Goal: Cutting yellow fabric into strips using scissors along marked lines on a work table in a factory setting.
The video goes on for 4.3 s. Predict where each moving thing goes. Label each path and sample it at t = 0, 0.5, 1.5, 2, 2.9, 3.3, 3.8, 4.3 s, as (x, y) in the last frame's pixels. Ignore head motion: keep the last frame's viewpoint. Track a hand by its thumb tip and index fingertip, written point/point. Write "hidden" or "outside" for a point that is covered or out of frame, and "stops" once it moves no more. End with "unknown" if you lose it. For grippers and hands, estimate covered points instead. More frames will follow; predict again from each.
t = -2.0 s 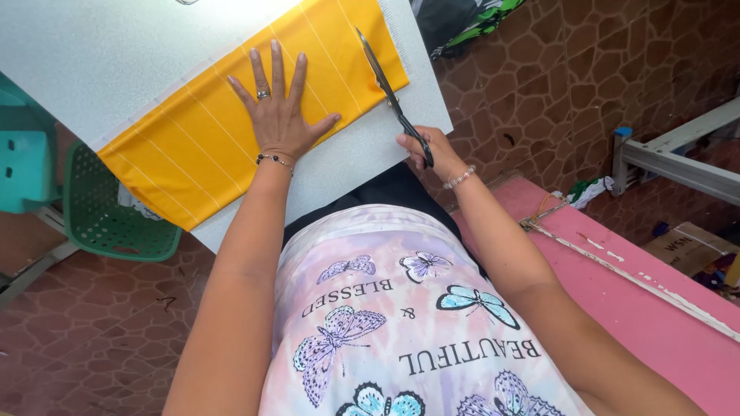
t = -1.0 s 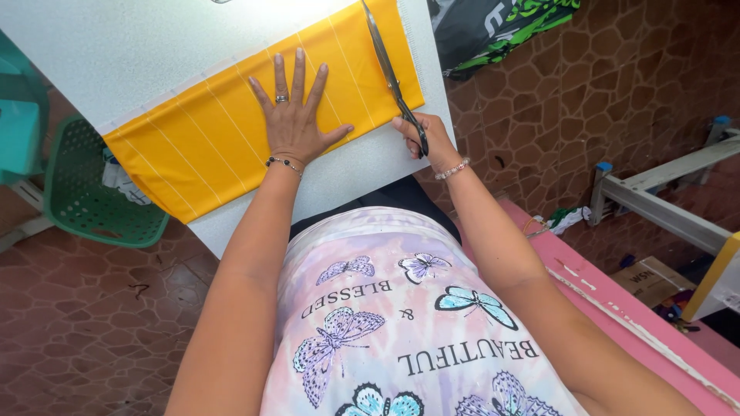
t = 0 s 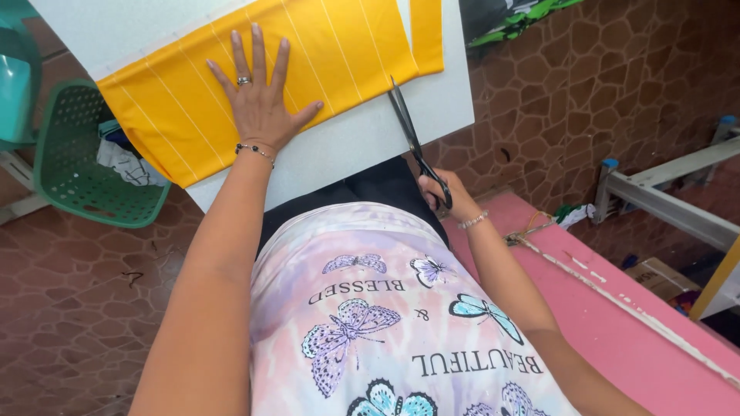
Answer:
black scissors: (414, 143) (408, 130) (395, 96) (390, 79) (383, 44) (424, 144) (381, 147) (380, 143)
right hand: (417, 178)/(430, 192) (410, 168)/(424, 181) (393, 138)/(411, 152) (388, 120)/(411, 136) (378, 85)/(396, 95) (435, 182)/(441, 190) (382, 183)/(398, 198) (378, 179)/(399, 194)

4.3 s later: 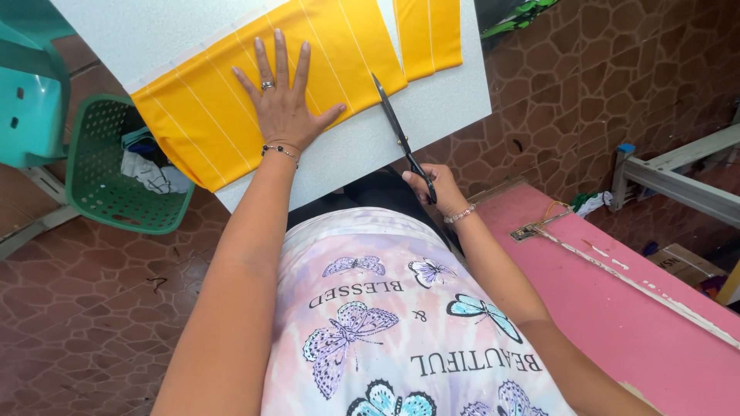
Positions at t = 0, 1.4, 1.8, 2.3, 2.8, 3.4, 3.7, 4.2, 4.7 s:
black scissors: (401, 139) (372, 77) (369, 65) (392, 79) (387, 173) (371, 156) (372, 158) (356, 122) (347, 101)
bunch of yellow fabric strips: (429, 32) (429, 32) (429, 32) (400, 13) (378, 43) stops
left hand: (348, 103)/(307, 43) (345, 105)/(306, 43) (344, 104)/(306, 42) (332, 95)/(294, 41) (287, 125)/(253, 72) (295, 133)/(254, 75) (295, 133)/(253, 74) (296, 131)/(254, 72) (296, 127)/(253, 70)
right hand: (401, 174)/(422, 188) (374, 115)/(388, 126) (370, 105)/(383, 117) (384, 127)/(396, 132) (390, 204)/(398, 216) (372, 189)/(388, 199) (370, 193)/(392, 203) (357, 164)/(371, 176) (346, 139)/(360, 154)

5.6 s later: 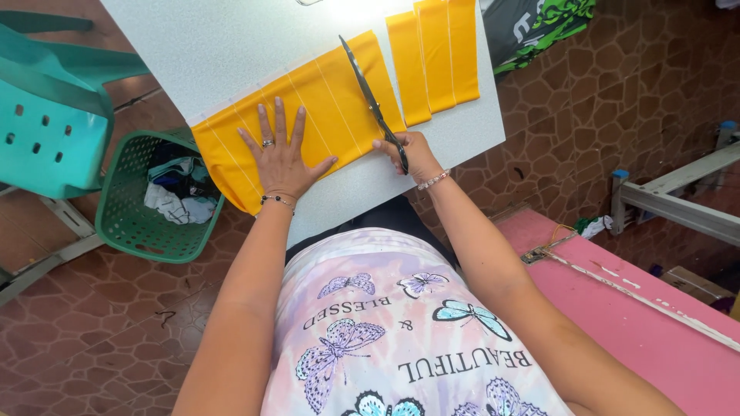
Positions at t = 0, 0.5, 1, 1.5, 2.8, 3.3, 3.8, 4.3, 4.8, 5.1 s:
black scissors: (375, 110) (404, 217) (378, 192) (375, 184) (352, 139) (358, 131) (413, 162) (416, 149) stops
yellow fabric with marked lines: (295, 124) (295, 124) (295, 124) (295, 124) (295, 124) (295, 124) (295, 124) (295, 124) (296, 132) (336, 98)
bunch of yellow fabric strips: (434, 58) (434, 58) (434, 58) (434, 58) (434, 58) (434, 58) (434, 58) (415, 68) (312, 27) (243, 16)
left hand: (335, 155)/(304, 106) (338, 158)/(304, 110) (340, 159)/(306, 111) (341, 160)/(306, 112) (338, 161)/(303, 110) (336, 159)/(303, 109) (315, 154)/(302, 106) (321, 164)/(313, 103) (354, 143)/(351, 94) (399, 93)/(408, 50)
right hand: (371, 142)/(387, 155) (415, 247)/(429, 257) (382, 222)/(397, 233) (378, 213)/(392, 224) (354, 167)/(368, 179) (356, 163)/(364, 169) (461, 155)/(445, 149) (381, 85)/(429, 31) (317, 28)/(300, 5) outside

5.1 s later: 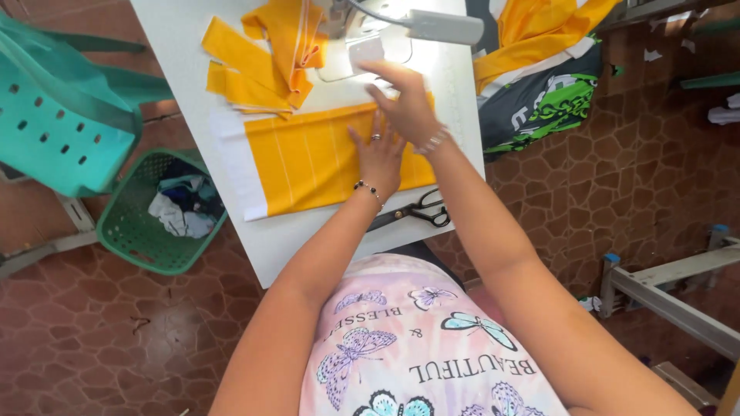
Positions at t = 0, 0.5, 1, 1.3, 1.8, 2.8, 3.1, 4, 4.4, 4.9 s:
black scissors: (399, 214) (399, 214) (440, 243) (471, 244) (465, 143) (462, 140) (471, 169) (440, 221) (439, 218) (434, 203)
yellow fabric with marked lines: (336, 156) (342, 154) (350, 154) (357, 158) (352, 151) (351, 154) (351, 152) (333, 155) stops
left hand: (394, 161)/(407, 127) (335, 178)/(340, 152) (358, 190)/(353, 157) (297, 135)/(300, 133) (275, 130)/(274, 135) (282, 125)/(280, 128) (291, 128)/(288, 129) (376, 194)/(374, 141) stops
right hand: (365, 86)/(358, 66) (442, 216)/(428, 203) (448, 284)/(452, 265) (465, 277)/(473, 279) (457, 170)/(493, 179) (460, 167)/(492, 173) (464, 198)/(489, 206) (431, 248)/(441, 257) (431, 246)/(443, 258) (428, 232)/(436, 246)

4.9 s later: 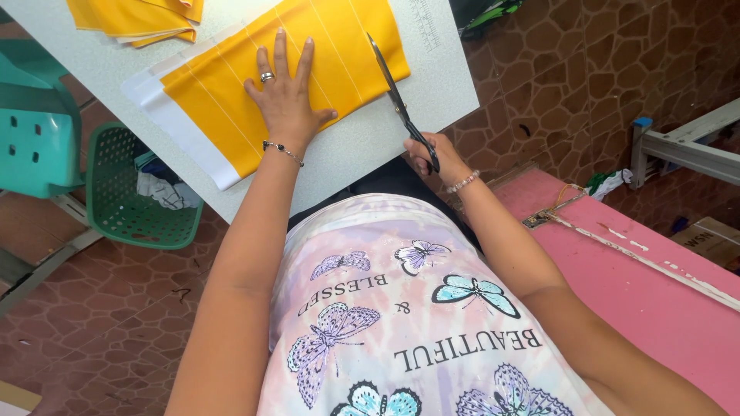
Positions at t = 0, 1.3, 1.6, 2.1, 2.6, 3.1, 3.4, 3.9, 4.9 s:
black scissors: (398, 104) (375, 47) (378, 46) (409, 166) (380, 144) (379, 136) (367, 113) (359, 96) (344, 67)
left hand: (335, 113)/(309, 42) (332, 114)/(308, 38) (333, 114)/(307, 41) (294, 139)/(268, 85) stops
right hand: (403, 142)/(417, 156) (375, 84)/(389, 95) (375, 86)/(386, 93) (419, 200)/(431, 209) (382, 177)/(401, 192) (383, 170)/(398, 184) (370, 154)/(395, 165) (363, 134)/(383, 144) (348, 108)/(366, 118)

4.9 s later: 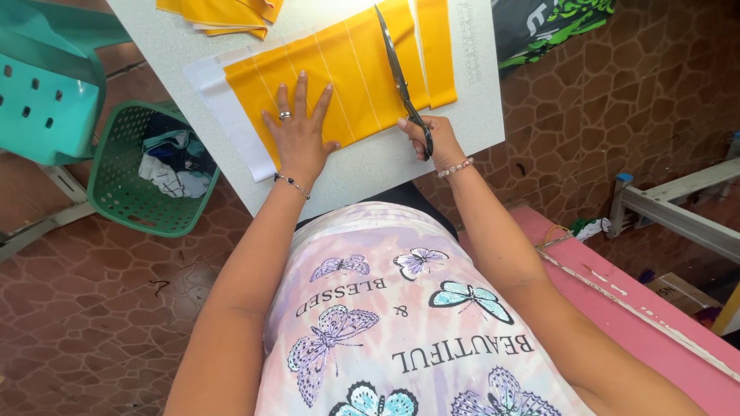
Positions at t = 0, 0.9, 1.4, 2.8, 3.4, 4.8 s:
black scissors: (401, 86) (421, 198) (395, 171) (388, 139) (380, 115) (402, 199)
left hand: (338, 145)/(329, 86) (307, 145)/(292, 106) (308, 144)/(292, 107) (308, 143)/(296, 106) (308, 142)/(296, 105) (237, 84)/(233, 85)
right hand: (398, 123)/(411, 134) (425, 230)/(433, 240) (395, 201)/(409, 217) (384, 177)/(398, 192) (374, 152)/(390, 167) (401, 234)/(413, 247)

